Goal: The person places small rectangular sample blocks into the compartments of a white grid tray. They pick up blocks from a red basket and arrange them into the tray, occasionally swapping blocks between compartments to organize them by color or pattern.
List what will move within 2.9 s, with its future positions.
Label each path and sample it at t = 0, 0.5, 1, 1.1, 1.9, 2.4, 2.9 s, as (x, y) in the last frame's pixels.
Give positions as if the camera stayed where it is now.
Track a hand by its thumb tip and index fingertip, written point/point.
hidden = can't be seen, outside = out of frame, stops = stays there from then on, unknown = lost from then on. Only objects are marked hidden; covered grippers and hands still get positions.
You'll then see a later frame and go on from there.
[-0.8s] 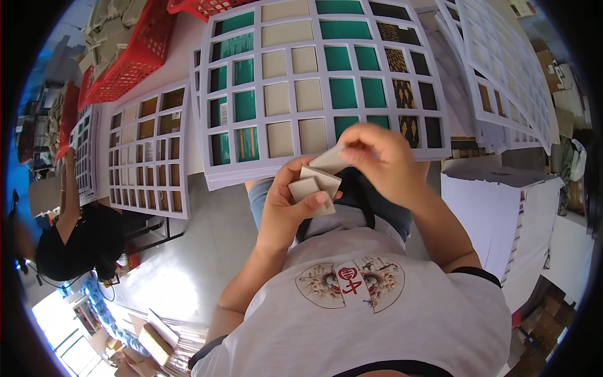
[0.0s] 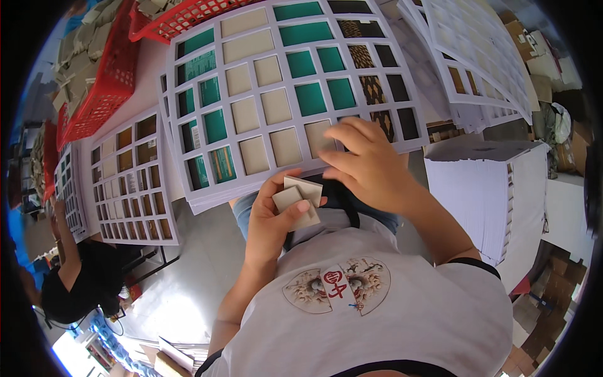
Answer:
beige rectangular sample block: (306, 189) (354, 124) (351, 132) stops
beige rectangular sample block: (287, 200) (330, 199) (332, 179) (334, 167) (420, 116) (415, 118) (428, 125)
beige rectangular sample block: (306, 218) (339, 218) (338, 207) (342, 194) (385, 126) (384, 129) (400, 127)
left hand: (309, 203)/(299, 172) (332, 210)/(330, 168) (329, 195)/(325, 170) (335, 188)/(330, 165) (379, 121)/(389, 97) (371, 170)/(383, 134) (338, 172)/(376, 138)
right hand: (333, 169)/(331, 156) (369, 112)/(357, 106) (358, 165)/(355, 147) (352, 195)/(350, 169) (411, 110)/(405, 100) (403, 164)/(407, 128) (395, 309)/(395, 310)

